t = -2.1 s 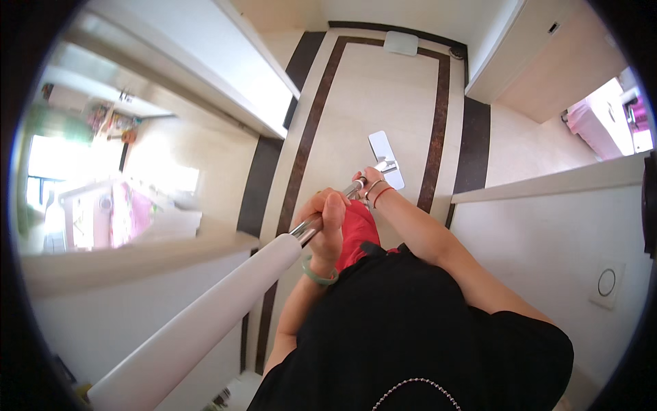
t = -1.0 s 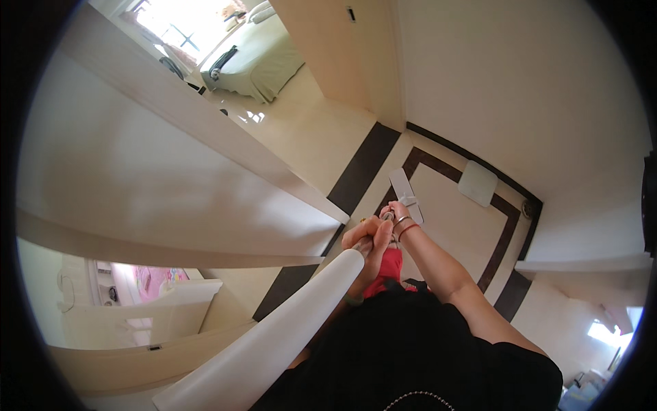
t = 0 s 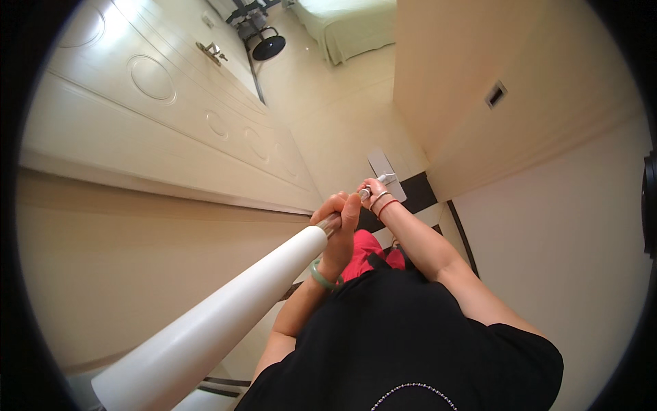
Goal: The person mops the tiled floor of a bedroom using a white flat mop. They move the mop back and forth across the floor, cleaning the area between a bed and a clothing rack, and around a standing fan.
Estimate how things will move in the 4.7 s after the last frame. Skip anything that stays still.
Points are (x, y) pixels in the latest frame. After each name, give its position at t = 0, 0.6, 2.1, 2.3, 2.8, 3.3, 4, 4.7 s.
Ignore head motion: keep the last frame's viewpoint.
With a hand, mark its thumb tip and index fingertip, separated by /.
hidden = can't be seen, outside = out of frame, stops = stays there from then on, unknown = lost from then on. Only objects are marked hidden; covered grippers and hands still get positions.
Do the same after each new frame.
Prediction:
white flat mop: (339, 216) (293, 95) (250, 12) (249, 6) outside outside outside outside
left hand: (351, 197)/(348, 218) (266, 69)/(264, 79) outside outside outside outside outside outside
right hand: (363, 179)/(364, 182) (307, 104)/(307, 105) (267, 19)/(266, 21) (265, 13)/(263, 16) (262, 2)/(259, 5) outside outside outside

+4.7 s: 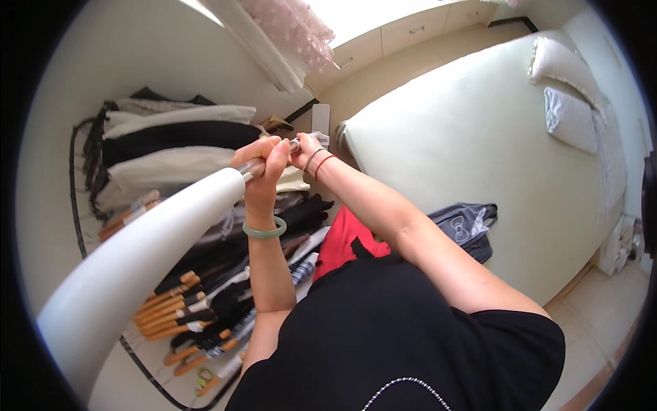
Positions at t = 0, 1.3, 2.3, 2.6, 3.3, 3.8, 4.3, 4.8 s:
white flat mop: (257, 166) (353, 21) (443, 4) (462, 1) outside (525, 10) (521, 3) outside
left hand: (279, 144)/(270, 166) outside outside outside outside (535, 3)/outside outside outside
right hand: (296, 134)/(290, 137) (379, 35)/(375, 36) (448, 19)/(450, 20) (462, 15)/(465, 16) (500, 11)/(499, 11) (522, 18)/(522, 18) (517, 10)/(518, 12) (483, 6)/(481, 5)

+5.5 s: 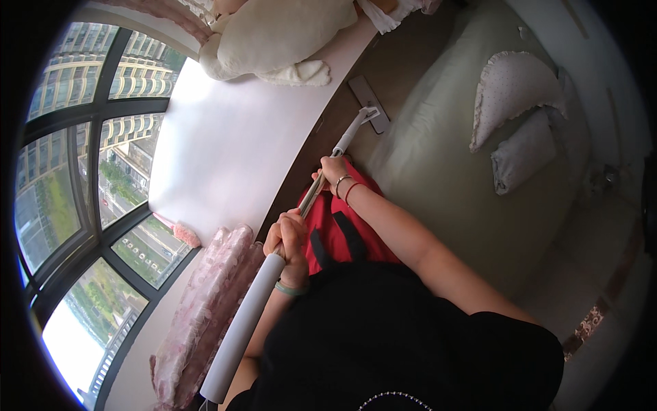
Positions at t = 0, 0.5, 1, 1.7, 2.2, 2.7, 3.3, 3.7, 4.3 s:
white flat mop: (311, 195) (375, 108) (300, 206) (297, 223) (331, 173) (266, 285) (303, 232) (316, 208) (273, 306)
left hand: (289, 218)/(297, 235) (370, 108)/(373, 124) (266, 232)/(280, 244) (272, 250)/(278, 260) (313, 191)/(317, 203) (241, 319)/(250, 325) (283, 262)/(288, 271) (293, 234)/(299, 243) (268, 345)/(266, 349)
right hand: (323, 160)/(322, 162) (379, 88)/(380, 87) (317, 167)/(318, 169) (312, 179)/(315, 181) (347, 137)/(347, 136) (283, 238)/(283, 240) (319, 188)/(319, 189) (332, 166)/(332, 166) (283, 259)/(284, 263)

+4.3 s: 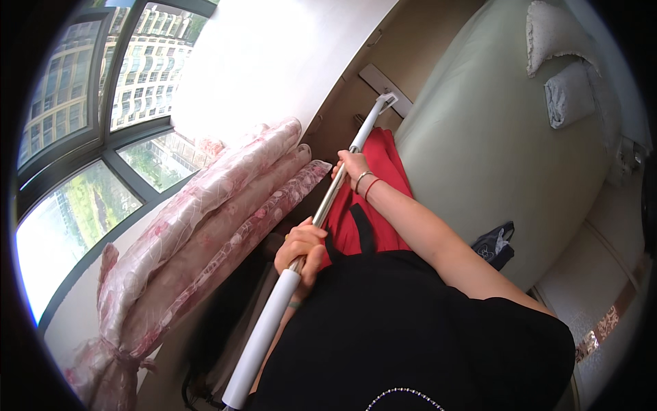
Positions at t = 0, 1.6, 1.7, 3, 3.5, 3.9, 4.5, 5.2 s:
white flat mop: (327, 200) (309, 276) (310, 272) (341, 283) (330, 301) (347, 307) (387, 326) (386, 324)
left hand: (323, 245)/(318, 254) (296, 319)/(302, 324) (296, 315)/(302, 321) (339, 320)/(342, 327) (318, 335)/(325, 340) (341, 341)/(347, 344) (387, 356)/(393, 358) (383, 355)/(392, 355)
right hand: (339, 153)/(340, 158) (316, 229)/(316, 230) (317, 226)/(317, 227) (337, 242)/(339, 241) (328, 267)/(328, 265) (343, 274)/(342, 273) (378, 297)/(377, 296) (375, 294)/(376, 294)

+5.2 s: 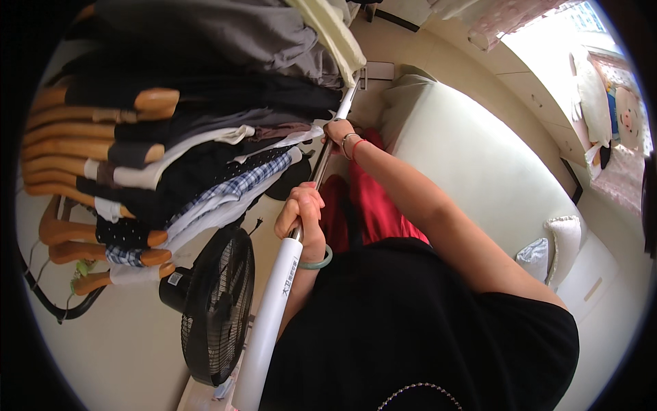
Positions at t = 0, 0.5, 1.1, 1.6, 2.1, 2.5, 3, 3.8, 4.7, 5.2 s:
white flat mop: (320, 166) (310, 243) (301, 280) (291, 310) (290, 317) (285, 317) (279, 332) (282, 329) (276, 327) (281, 317)
left hand: (308, 196)/(317, 214) (295, 291)/(300, 300) (287, 325)/(292, 331) (280, 345)/(282, 349) (281, 352)/(282, 355) (275, 349)/(277, 352) (272, 356)/(272, 358) (276, 351)/(277, 352) (268, 346)/(268, 347) (274, 334)/(275, 337)
right hand: (329, 129)/(326, 131) (316, 196)/(316, 196) (308, 233)/(306, 234) (298, 269)/(299, 270) (297, 279)/(297, 278) (294, 281)/(294, 281) (286, 304)/(286, 304) (288, 302)/(289, 302) (281, 305)/(281, 303) (286, 293)/(287, 294)

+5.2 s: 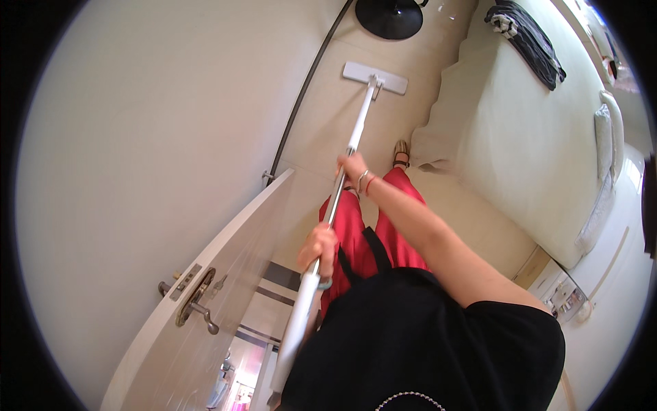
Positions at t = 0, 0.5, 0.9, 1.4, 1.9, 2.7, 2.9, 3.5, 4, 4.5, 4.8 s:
white flat mop: (334, 202) (313, 204) (305, 238) (399, 130) (337, 234) (466, 278) (490, 285) (499, 284) (505, 286) (527, 290) (531, 294)
left hand: (324, 240)/(325, 253) (300, 244)/(303, 253) (294, 286)/(293, 299) (414, 152)/(407, 167) (342, 279)/(334, 294) (495, 319)/(489, 321) (515, 323)/(514, 320) (521, 315)/(526, 309) (519, 308)/(525, 304) (538, 304)/(541, 303) (540, 306)/(544, 304)
right hand: (337, 160)/(339, 161) (318, 159)/(319, 162) (309, 196)/(309, 200) (397, 104)/(395, 105) (341, 190)/(342, 192) (449, 246)/(449, 249) (472, 261)/(469, 265) (480, 264)/(477, 270) (492, 270)/(489, 276) (516, 279)/(514, 283) (523, 285)/(521, 288)

